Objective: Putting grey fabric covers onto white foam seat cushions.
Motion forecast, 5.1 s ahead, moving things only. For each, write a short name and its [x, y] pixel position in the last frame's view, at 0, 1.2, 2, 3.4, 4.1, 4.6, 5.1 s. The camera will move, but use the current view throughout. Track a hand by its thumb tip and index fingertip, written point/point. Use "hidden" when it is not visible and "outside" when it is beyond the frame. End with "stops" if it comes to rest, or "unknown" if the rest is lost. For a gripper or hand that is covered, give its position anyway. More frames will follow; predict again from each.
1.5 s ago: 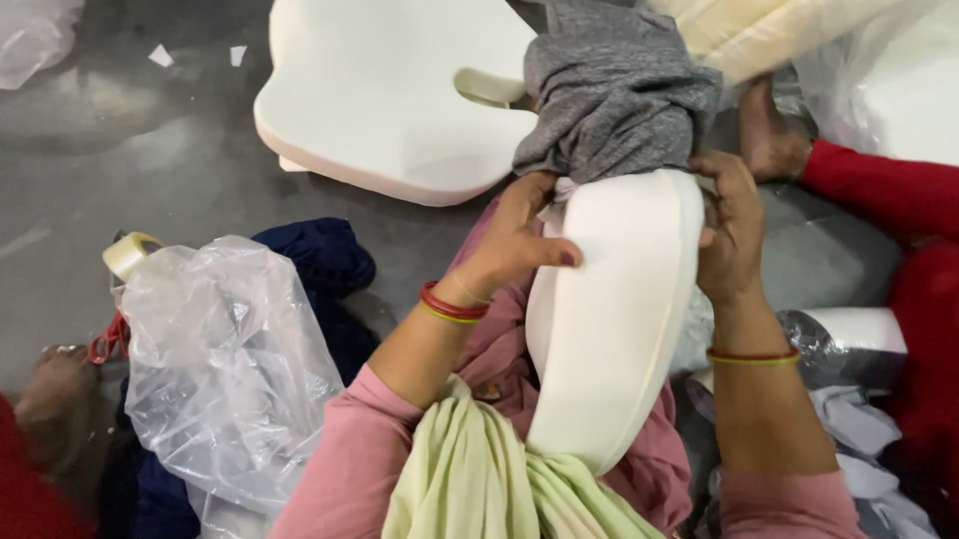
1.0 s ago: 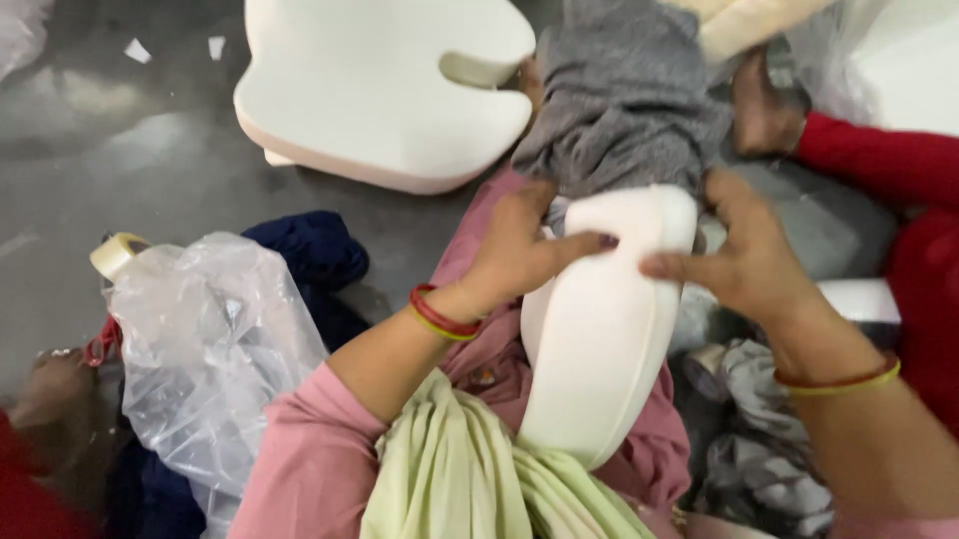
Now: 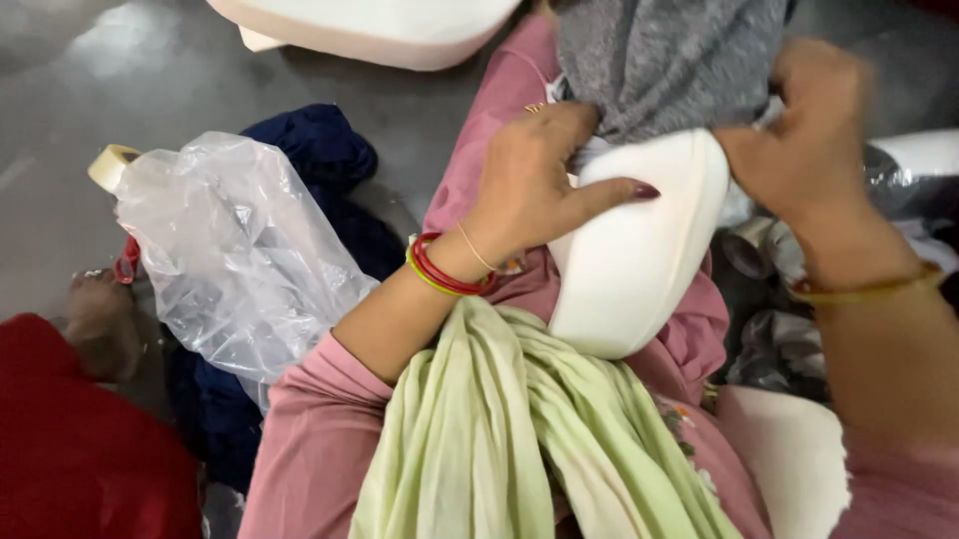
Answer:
white foam seat cushion: [647, 202] [623, 309] [600, 286] [519, 315] [508, 337] [496, 331] [478, 281]
grey fabric cushion cover: [674, 60] [639, 152] [651, 38] [558, 104] [610, 134] [614, 129] [426, 64]
left hand: [650, 201]/[589, 155] [594, 307]/[553, 269] [566, 79]/[570, 39] [501, 111]/outside [621, 6]/outside [455, 2]/outside [371, 233]/[265, 98]
right hand: [717, 103]/[759, 80] [668, 262]/[683, 239] [739, 118]/[737, 107] [666, 80]/[672, 77] [744, 19]/outside [749, 97]/[721, 51] [541, 195]/[536, 160]

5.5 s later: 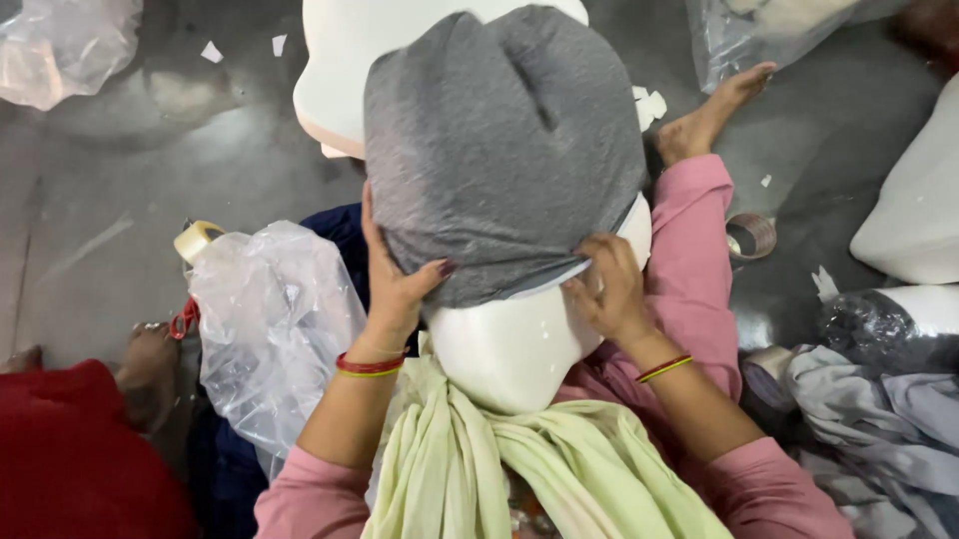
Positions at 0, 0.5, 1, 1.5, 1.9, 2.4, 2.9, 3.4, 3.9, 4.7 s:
white foam seat cushion: [512, 337] [731, 233] [721, 270] [632, 239] [578, 210] [605, 211] [656, 199] [641, 178] [650, 171] [597, 202]
grey fabric cushion cover: [502, 150] [765, 69] [812, 127] [756, 55] [583, 34] [635, 86] [698, 99] [683, 88] [662, 88] [630, 88]
left hand: [450, 267]/[371, 179] [706, 246]/[710, 165] [589, 163]/[551, 143] [440, 132]/[473, 80] [571, 259]/[539, 159] [594, 240]/[568, 144] [680, 149]/[620, 89] [649, 156]/[604, 80] [659, 82]/[639, 91] [574, 177]/[552, 174]
right hand: [569, 278]/[582, 248] [730, 261]/[910, 157] [834, 320]/[879, 251] [772, 299]/[772, 263] [635, 236]/[644, 196] [669, 211]/[643, 185] [709, 136]/[714, 131] [688, 115]/[703, 109] [725, 80]/[746, 91] [625, 172]/[627, 152]

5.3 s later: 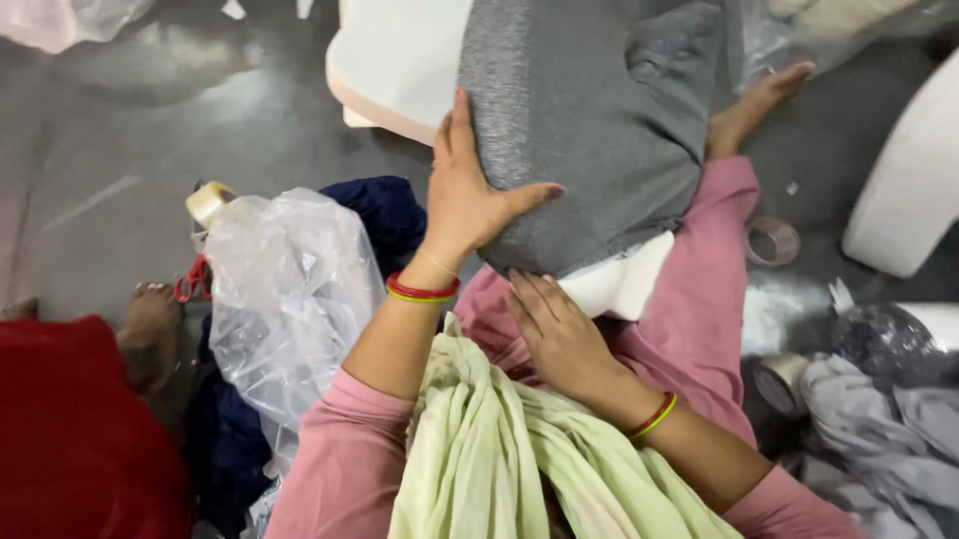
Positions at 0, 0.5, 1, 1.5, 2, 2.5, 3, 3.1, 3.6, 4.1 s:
white foam seat cushion: [614, 281] [623, 308] [788, 291] [710, 234] [697, 196] [671, 200] [658, 213] [662, 215] [663, 188] [692, 202]
grey fabric cushion cover: [587, 127] [574, 154] [667, 129] [708, 77] [687, 99] [671, 116] [714, 43] [699, 39] [670, 33] [692, 79]
left hand: [539, 185]/[445, 86] [431, 284]/[392, 188] [454, 252]/[447, 201] [655, 208]/[644, 154] [690, 121]/[680, 126] unknown
right hand: [529, 325]/[515, 279] [709, 204]/[745, 184] [930, 245]/[930, 205] [681, 260]/[777, 170] [719, 205]/[759, 143] [710, 118]/[707, 101] [713, 52]/[749, 54] [710, 69]/[740, 65] [723, 111]/[741, 118] [681, 84]/[733, 6]

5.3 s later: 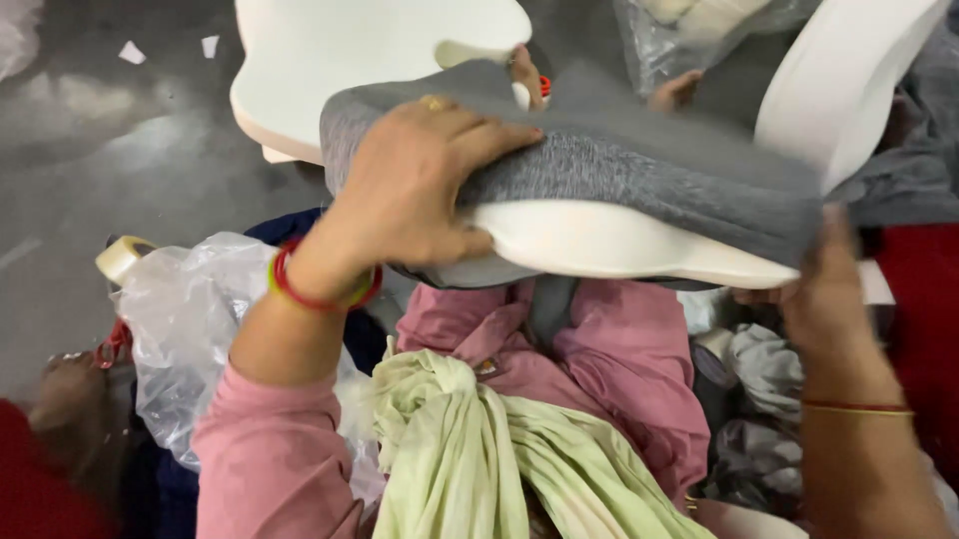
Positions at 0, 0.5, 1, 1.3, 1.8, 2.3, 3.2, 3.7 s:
white foam seat cushion: [607, 240] [625, 224] [644, 179] [668, 156] [632, 175] [636, 167] hidden hidden
grey fabric cushion cover: [584, 165] [571, 153] [557, 91] [598, 111] [607, 123] [587, 88] [588, 183] [515, 234]
left hand: [493, 227]/[535, 124] [542, 207]/[600, 152] [645, 194]/[668, 70] [676, 138]/[695, 40] [599, 138]/[611, 95] [602, 164]/[615, 122] [584, 213]/[561, 196] [418, 228]/[379, 167]
right hand: [836, 215]/[803, 197] [683, 232]/[690, 193] [688, 126]/[694, 139] [711, 172]/[741, 147] [701, 212]/[739, 190] [641, 154]/[714, 86] [665, 261]/[666, 217] [654, 283]/[645, 273]

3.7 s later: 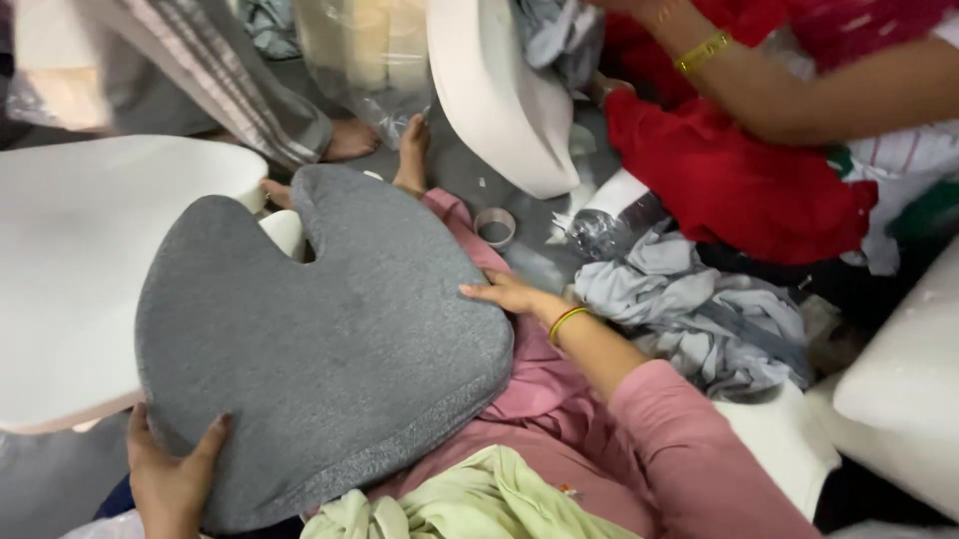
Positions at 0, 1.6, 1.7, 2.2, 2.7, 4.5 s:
grey fabric cushion cover: [322, 352] [358, 263] [375, 263] [342, 294] [361, 280] [282, 320]
left hand: [225, 425]/[136, 410] [194, 242]/[161, 203] [319, 270]/[293, 204] [411, 326]/[410, 273] [452, 261]/[440, 259] [224, 343]/[179, 190]
right hand: [465, 293]/[461, 284] [509, 290]/[511, 250] [503, 291]/[493, 273] [455, 289]/[466, 229] [492, 252]/[494, 262] [365, 316]/[360, 209]

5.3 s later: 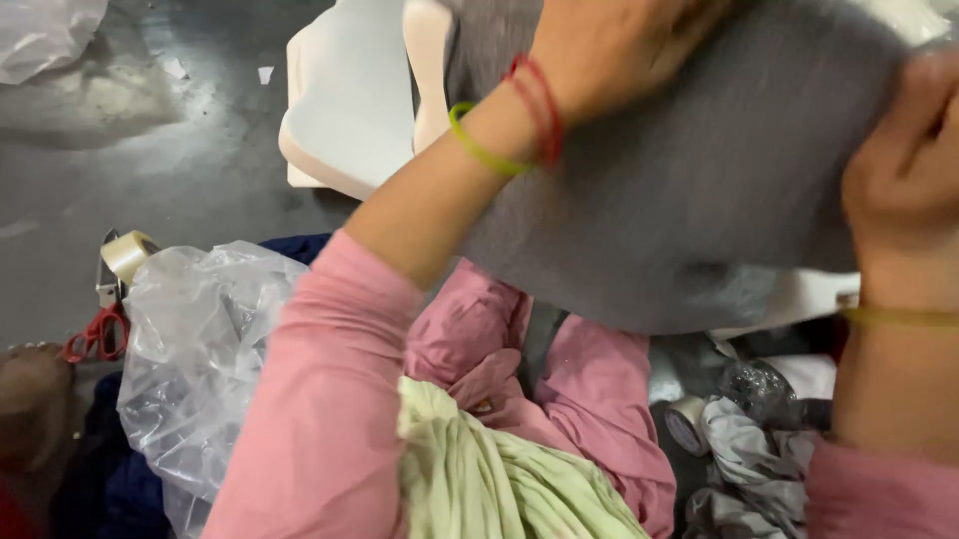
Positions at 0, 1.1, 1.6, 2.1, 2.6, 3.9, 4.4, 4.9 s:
white foam seat cushion: [430, 75] hidden [435, 198] [480, 177] [630, 190] [792, 167] [741, 383] [696, 379]
grey fabric cushion cover: [674, 172] [648, 205] [655, 219] [676, 203] [661, 234] [705, 223] [651, 273] [648, 262]
left hand: [706, 31]/[684, 22] [690, 99]/[667, 91] [597, 94]/[587, 91] [488, 210]/[487, 136] [688, 169]/[635, 97] unknown
right hand: [897, 114]/[886, 114] [822, 188]/[818, 187] [847, 180]/[847, 194] [868, 185]/[870, 191] unknown

